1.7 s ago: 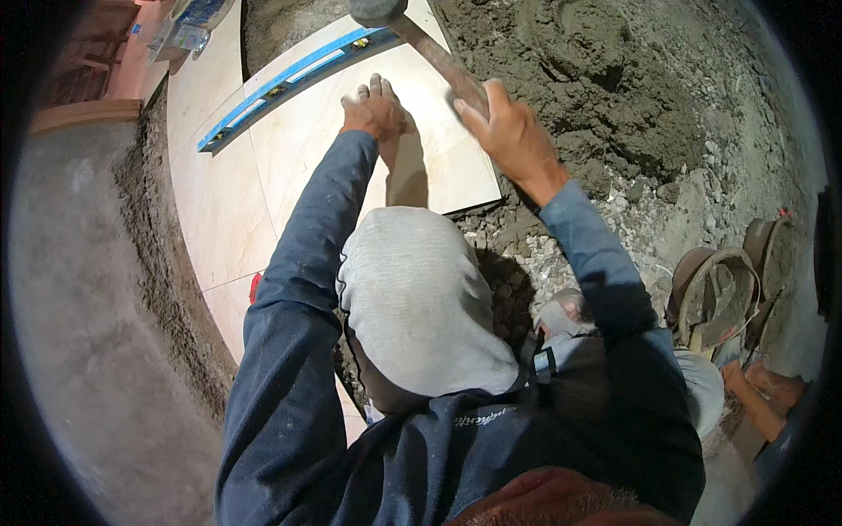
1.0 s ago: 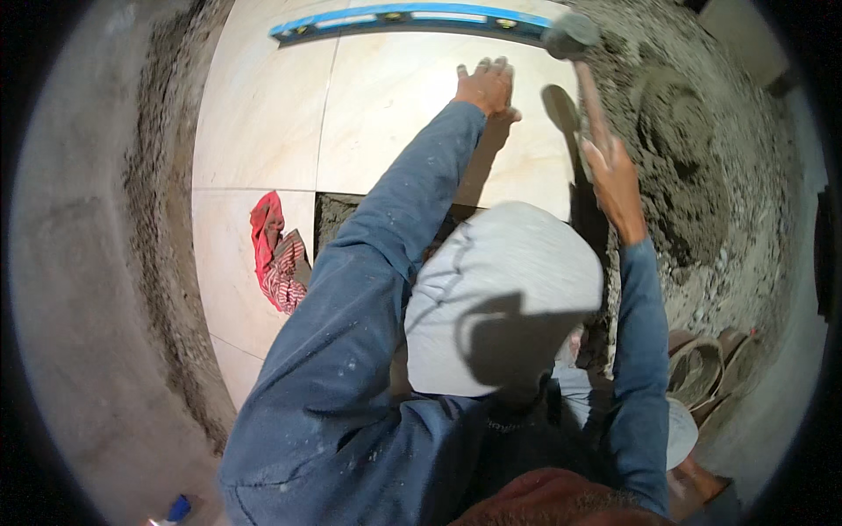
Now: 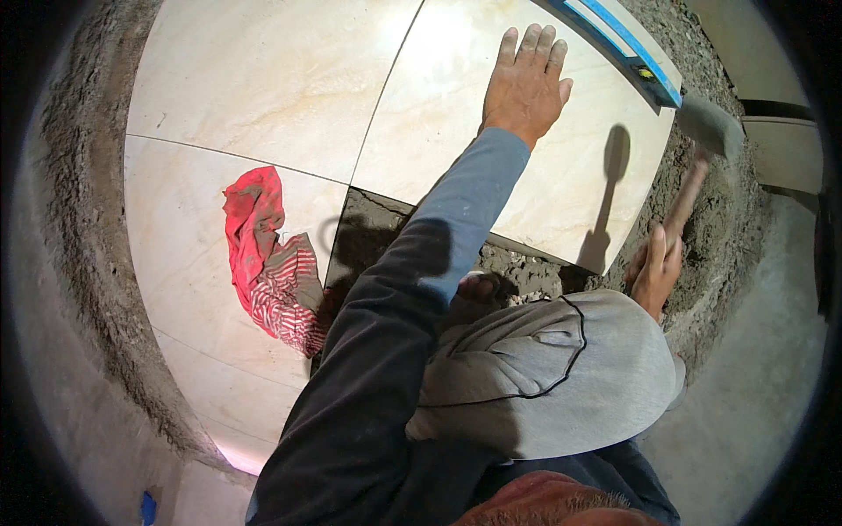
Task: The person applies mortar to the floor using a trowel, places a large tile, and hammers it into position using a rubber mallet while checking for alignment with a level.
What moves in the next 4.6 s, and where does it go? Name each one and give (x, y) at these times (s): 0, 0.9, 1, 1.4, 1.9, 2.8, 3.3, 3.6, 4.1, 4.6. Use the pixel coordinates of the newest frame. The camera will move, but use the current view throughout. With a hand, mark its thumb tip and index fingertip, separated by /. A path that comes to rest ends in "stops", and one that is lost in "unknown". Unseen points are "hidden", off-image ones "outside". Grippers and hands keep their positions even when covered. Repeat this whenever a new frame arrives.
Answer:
rubber mallet with wooden handle: (691, 184) (736, 242) (734, 246) (721, 226) (716, 225) (632, 175) (611, 49) (579, 48) (655, 35) (621, 172)
left hand: (571, 80)/(561, 43) (569, 80)/(564, 45) (570, 81)/(566, 46) (569, 80)/(565, 44) (564, 78)/(559, 43) (481, 47)/(455, 8) (474, 48)/(449, 10) (473, 43)/(449, 5) (471, 43)/(447, 6) (475, 5)/outside
right hand: (659, 231)/(651, 236) (680, 253)/(666, 256) (674, 252)/(662, 254) (662, 224)/(653, 230) (680, 247)/(666, 253) (620, 233)/(602, 247) (614, 125)/(593, 146) (576, 110)/(559, 141) (644, 96)/(614, 118) (622, 242)/(606, 252)

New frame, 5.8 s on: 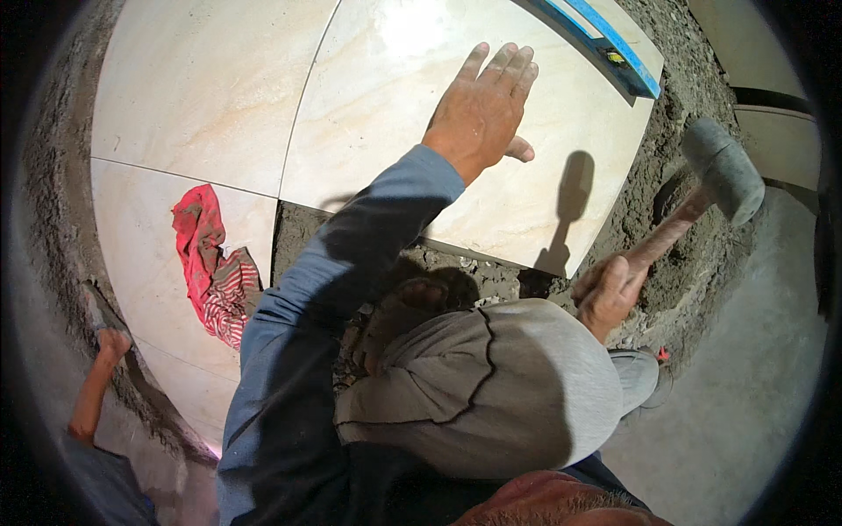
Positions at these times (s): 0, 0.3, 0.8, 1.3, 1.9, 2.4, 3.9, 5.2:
rubber mallet with wooden handle: (684, 217) (654, 161) (722, 326) (709, 375) (690, 372) (697, 328) (673, 364) hidden
blue spirit level: (571, 18) (571, 18) (571, 18) outside outside hidden (444, 3) (378, 33)
left hand: (530, 148)/(534, 67) (527, 144)/(532, 61) outside outside outside outside (453, 0)/(414, 11) (391, 33)/(360, 46)
right hand: (609, 252)/(601, 253) (624, 228)/(612, 229) (685, 371)/(668, 349) (673, 420)/(657, 398) (661, 407)/(639, 398) (669, 376)/(643, 374) (647, 403)/(629, 391) (640, 369)/(619, 359)

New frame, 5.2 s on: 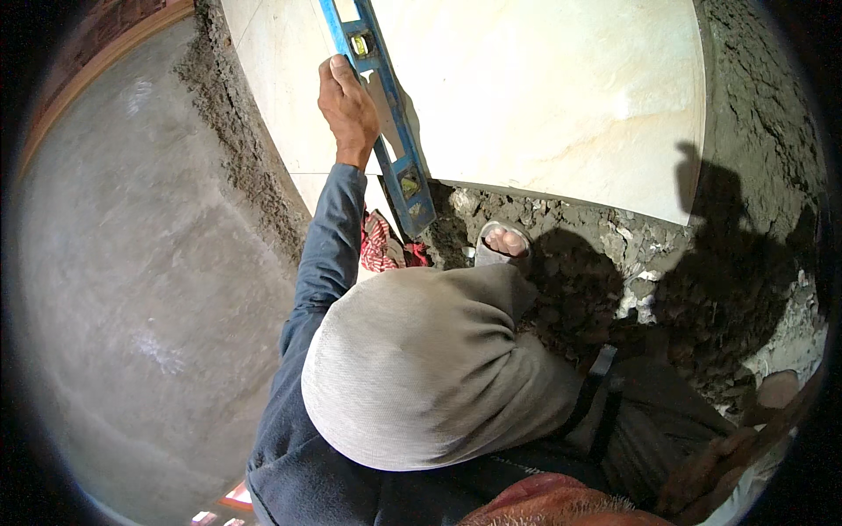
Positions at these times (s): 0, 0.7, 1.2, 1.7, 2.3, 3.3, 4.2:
rubber mallet with wooden handle: hidden hidden (804, 367) (683, 175) outside outside hidden
blue spirit level: (362, 47) (348, 44) (316, 94) stops
left hand: (338, 59)/(354, 66) (329, 67)/(326, 70) (373, 113)/(336, 108) outside outside outside outside
right hand: (745, 449)/(733, 408) (708, 494)/(726, 449) (701, 444)/(703, 413) (641, 312)/(652, 321) outside outside outside

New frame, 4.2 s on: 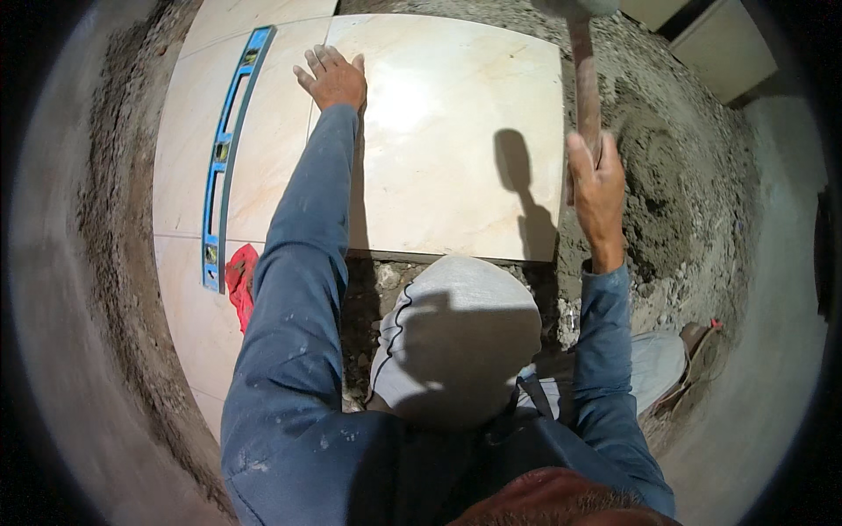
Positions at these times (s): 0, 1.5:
rubber mallet with wooden handle: (584, 72) (469, 168)
left hand: (359, 59)/(329, 44) (326, 195)/(293, 180)
right hand: (567, 131)/(570, 144) (467, 219)/(480, 213)

